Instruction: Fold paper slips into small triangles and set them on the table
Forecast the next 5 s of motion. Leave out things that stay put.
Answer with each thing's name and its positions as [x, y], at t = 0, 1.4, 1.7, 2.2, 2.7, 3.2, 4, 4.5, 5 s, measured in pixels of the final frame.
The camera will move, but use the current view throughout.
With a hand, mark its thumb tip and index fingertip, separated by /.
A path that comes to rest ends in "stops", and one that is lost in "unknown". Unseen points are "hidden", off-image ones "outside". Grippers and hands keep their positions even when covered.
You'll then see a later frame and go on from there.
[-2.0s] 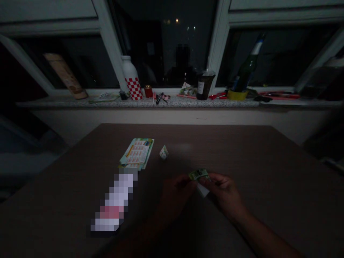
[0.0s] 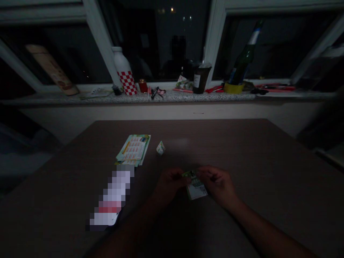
green and white folded paper slip: [195, 185] [192, 177] [191, 174] [190, 176] [188, 179] [192, 180] [193, 177] [192, 175] [191, 181]
left hand: [192, 180]/[186, 182] [188, 178]/[187, 183] [187, 176]/[186, 176] [190, 179]/[189, 178] [178, 168]/[179, 168] [190, 181]/[192, 179] [192, 181]/[194, 181] [187, 176]/[189, 176] [187, 176]/[188, 175]
right hand: [197, 173]/[193, 174] [200, 173]/[195, 168] [200, 172]/[199, 171] [196, 183]/[194, 181] [197, 185]/[195, 184] [198, 182]/[196, 180] [196, 178]/[197, 181] [203, 170]/[202, 173] [199, 176]/[198, 178]

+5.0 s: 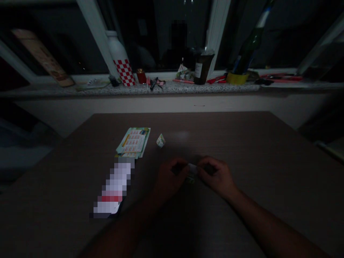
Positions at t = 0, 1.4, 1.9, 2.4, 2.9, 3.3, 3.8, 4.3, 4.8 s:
green and white folded paper slip: [191, 172] [192, 168] [196, 169] [195, 172] [196, 167] [191, 162] [197, 169] stops
left hand: [187, 168]/[188, 167] [184, 167]/[184, 168] [190, 173]/[191, 172] [193, 174]/[193, 176] [185, 172]/[187, 174] [181, 163]/[181, 167] [187, 172]/[191, 168] [191, 175]/[193, 174] [193, 177]/[195, 177]
right hand: [199, 168]/[198, 169] [204, 169]/[204, 167] [199, 172]/[198, 171] [198, 173]/[198, 173] [207, 165]/[207, 167] [204, 163]/[203, 158] [200, 164]/[200, 162] [199, 176]/[197, 173] [198, 176]/[198, 176]

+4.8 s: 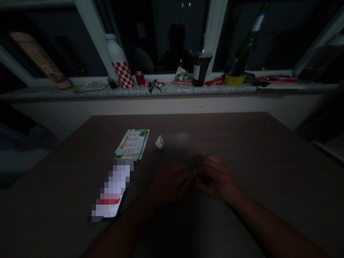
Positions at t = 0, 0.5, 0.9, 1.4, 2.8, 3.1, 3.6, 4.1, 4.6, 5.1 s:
green and white folded paper slip: [194, 173] [197, 168] [196, 166] [197, 168] [193, 166] [190, 166] [194, 167] [194, 167] [192, 175] [191, 176]
left hand: [191, 179]/[194, 179] [188, 176]/[190, 176] [185, 169]/[186, 168] [189, 174]/[189, 175] [191, 173]/[191, 171] [190, 169]/[190, 170] [190, 171]/[190, 162] [187, 178]/[191, 155] [186, 186]/[192, 181] [187, 190]/[192, 185]
right hand: [197, 177]/[197, 178] [209, 163]/[210, 166] [199, 170]/[199, 162] [200, 170]/[199, 162] [200, 162]/[197, 160] [197, 165]/[196, 161] [197, 167]/[197, 161] [202, 164]/[200, 159] [199, 168]/[196, 168] [197, 179]/[193, 174]

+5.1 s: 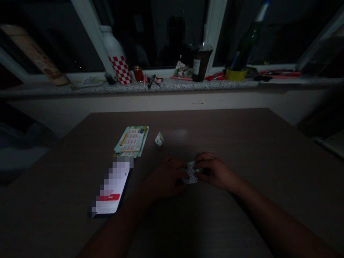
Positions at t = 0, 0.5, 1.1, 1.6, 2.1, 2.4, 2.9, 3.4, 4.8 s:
left hand: [186, 186]/[191, 181] [184, 184]/[190, 181] [188, 173]/[186, 174] [188, 172]/[185, 172] stops
right hand: [196, 175]/[193, 171] [197, 179]/[192, 174] [196, 179]/[190, 171] [195, 178]/[192, 171] [196, 179]/[192, 168] [198, 169]/[193, 159] [199, 162]/[194, 154] [199, 160]/[194, 152] [202, 161]/[196, 149]

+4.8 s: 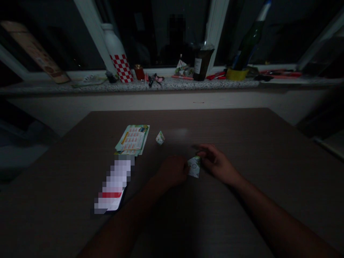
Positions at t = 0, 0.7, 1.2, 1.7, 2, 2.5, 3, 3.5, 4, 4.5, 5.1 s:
left hand: [189, 168]/[186, 170] [187, 168]/[186, 170] [189, 167]/[186, 169] [189, 168]/[186, 169] [189, 168]/[186, 169] [189, 168]/[186, 170] [189, 168]/[186, 170] [189, 167]/[186, 170] [188, 167]/[186, 167] [188, 167]/[186, 167] [194, 173]/[187, 167]
right hand: [203, 160]/[197, 148] [198, 169]/[189, 156] [201, 165]/[193, 153] [193, 171]/[192, 172] [195, 175]/[192, 172] [196, 173]/[192, 172] [198, 176]/[191, 171] [194, 173]/[187, 168] [193, 170]/[188, 170] [195, 175]/[187, 168] [198, 176]/[188, 169]

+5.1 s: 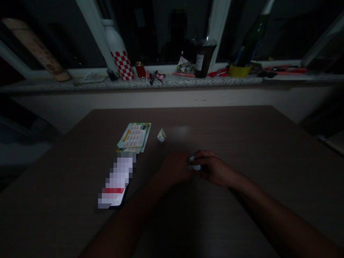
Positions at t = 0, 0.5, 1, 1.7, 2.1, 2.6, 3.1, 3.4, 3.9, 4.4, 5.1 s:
left hand: [195, 170]/[188, 164] [190, 169]/[185, 162] [177, 166]/[178, 163] [190, 170]/[190, 168] [191, 165]/[191, 165] [195, 169]/[194, 170] [193, 168]/[192, 169] [186, 164]/[185, 165] [189, 165]/[189, 160] [188, 159]/[187, 160] [188, 177]/[191, 164]
right hand: [199, 173]/[189, 166] [198, 174]/[188, 165] [199, 174]/[188, 164] [197, 170]/[193, 169] [200, 168]/[197, 166] [199, 172]/[198, 173] [201, 173]/[200, 174] [205, 170]/[203, 171] [205, 167]/[203, 166] [204, 162]/[202, 161] [197, 176]/[191, 166]

